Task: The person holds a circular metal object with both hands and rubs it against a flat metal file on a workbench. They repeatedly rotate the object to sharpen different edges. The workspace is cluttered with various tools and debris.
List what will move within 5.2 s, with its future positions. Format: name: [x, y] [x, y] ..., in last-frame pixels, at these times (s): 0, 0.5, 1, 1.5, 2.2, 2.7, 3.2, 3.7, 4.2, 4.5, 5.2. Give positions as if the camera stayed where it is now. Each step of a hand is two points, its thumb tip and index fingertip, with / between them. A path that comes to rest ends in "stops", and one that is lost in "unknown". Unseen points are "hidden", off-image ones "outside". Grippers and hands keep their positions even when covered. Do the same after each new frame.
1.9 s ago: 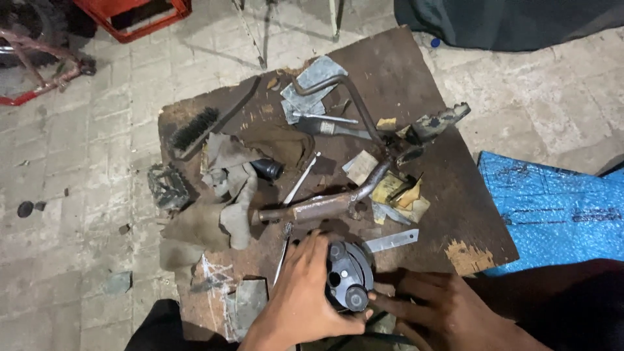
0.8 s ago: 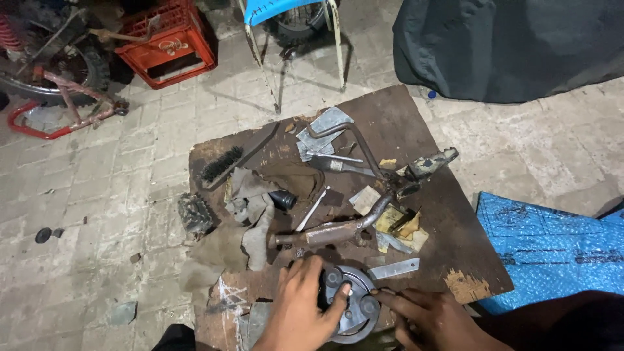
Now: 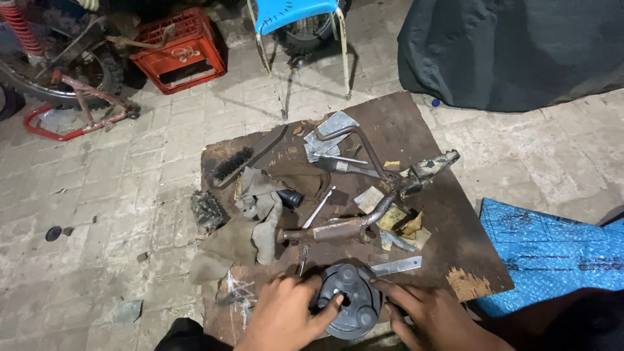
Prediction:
left hand: [345, 296]/[316, 307] [357, 308]/[338, 280] [341, 288]/[343, 275] [337, 289]/[332, 278] [335, 289]/[332, 264] [339, 288]/[329, 265] [361, 294]/[364, 276] [360, 289]/[363, 274] stops
right hand: [392, 310]/[371, 281] [385, 313]/[367, 286] [388, 315]/[371, 297] [387, 309]/[375, 289] [391, 304]/[387, 298] [395, 305]/[383, 287] [399, 318]/[381, 303] outside/[373, 312] [393, 326]/[378, 301] [394, 321]/[376, 301] [390, 304]/[391, 269]

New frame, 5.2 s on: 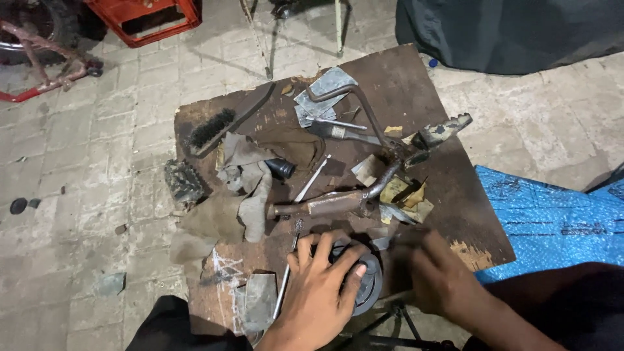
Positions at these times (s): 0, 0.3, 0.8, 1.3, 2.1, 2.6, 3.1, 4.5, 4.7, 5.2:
right hand: [390, 282]/[393, 246] [384, 296]/[389, 251] [394, 295]/[377, 276] [392, 286]/[389, 260] [393, 296]/[376, 276] [397, 285]/[385, 259] [391, 288]/[380, 271] [391, 292]/[383, 263] [388, 303]/[378, 281] [393, 284]/[381, 268]

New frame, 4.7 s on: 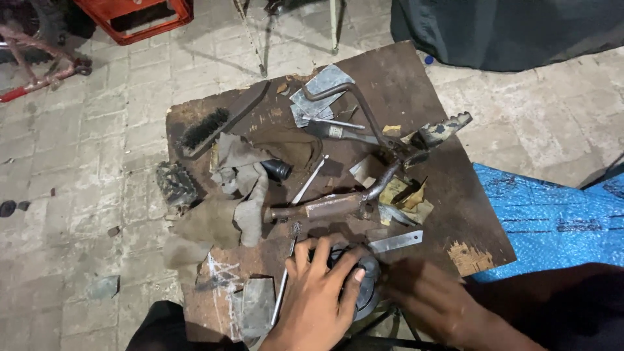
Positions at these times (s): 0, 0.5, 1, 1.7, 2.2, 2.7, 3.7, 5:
left hand: [358, 274]/[361, 257] [361, 274]/[362, 255] [361, 273]/[363, 255] [362, 274]/[362, 254] [363, 274]/[362, 255] [362, 274]/[359, 254] [370, 278]/[366, 257] [354, 315]/[366, 267]
right hand: [390, 309]/[380, 287] [395, 289]/[382, 273] [398, 283]/[392, 257] [405, 273]/[396, 258] [394, 303]/[376, 287] [394, 290]/[380, 276] [414, 250]/[403, 239] [393, 277]/[382, 262]

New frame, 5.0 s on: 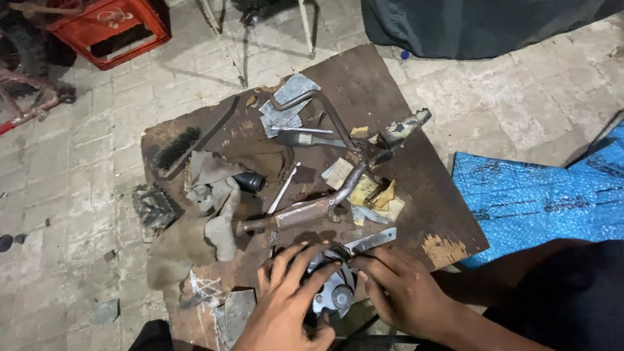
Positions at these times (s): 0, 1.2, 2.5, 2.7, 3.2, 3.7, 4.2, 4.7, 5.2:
small dark piece of sandpaper: [351, 265] hidden hidden hidden hidden hidden hidden [350, 221] [362, 244]
left hand: [329, 318]/[339, 270] [348, 312]/[320, 258] [350, 313]/[323, 261] [349, 314]/[323, 258] [348, 309]/[327, 259] [346, 313]/[329, 258] [347, 311]/[332, 261] [347, 320]/[341, 274] [354, 314]/[316, 241]
right hand: [363, 277]/[351, 264] [331, 240]/[322, 242] [328, 243]/[317, 238] [328, 242]/[319, 237] [329, 243]/[318, 240] [330, 246]/[319, 239] [327, 245]/[319, 240] [354, 229]/[350, 214] [347, 267]/[355, 273]

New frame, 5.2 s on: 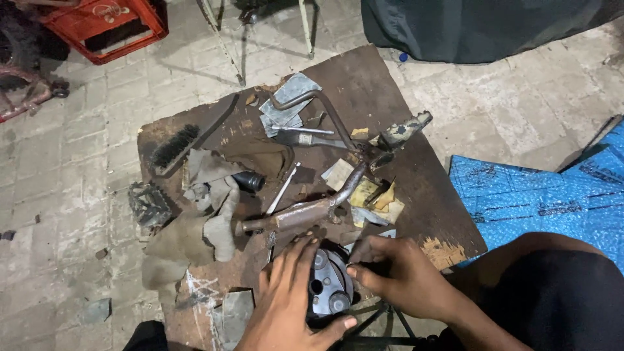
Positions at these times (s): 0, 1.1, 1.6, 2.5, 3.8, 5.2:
small dark piece of sandpaper: [363, 246] [345, 272] [345, 272] [346, 275] [345, 269] [343, 260]
left hand: [354, 316]/[316, 242] [353, 314]/[314, 241] [355, 315]/[315, 242] [354, 320]/[316, 244] [353, 317]/[324, 243] [348, 327]/[321, 248]
right hand: [347, 269]/[355, 275] [333, 266]/[335, 276] [335, 261]/[334, 273] [336, 265]/[338, 276] [336, 260]/[347, 262] [336, 263]/[330, 269]

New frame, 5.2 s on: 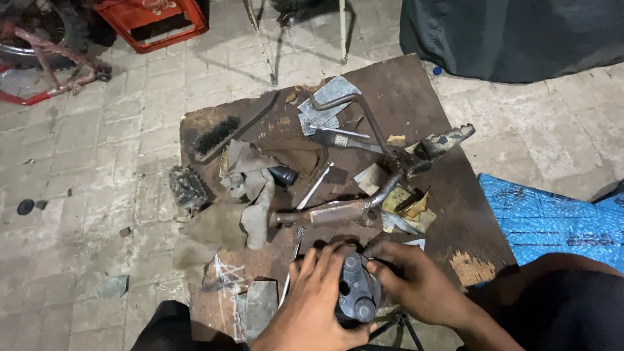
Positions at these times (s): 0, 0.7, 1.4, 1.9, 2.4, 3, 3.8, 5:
small dark piece of sandpaper: [374, 261] [375, 253] [385, 261] [383, 283] [388, 264] [389, 265] [383, 278] [381, 275]
right hand: [368, 263]/[360, 268] [369, 258]/[370, 268] [375, 276]/[384, 279] [374, 298]/[386, 300] [376, 276]/[385, 281] [376, 282]/[385, 286] [376, 292]/[382, 293] [376, 287]/[382, 287]

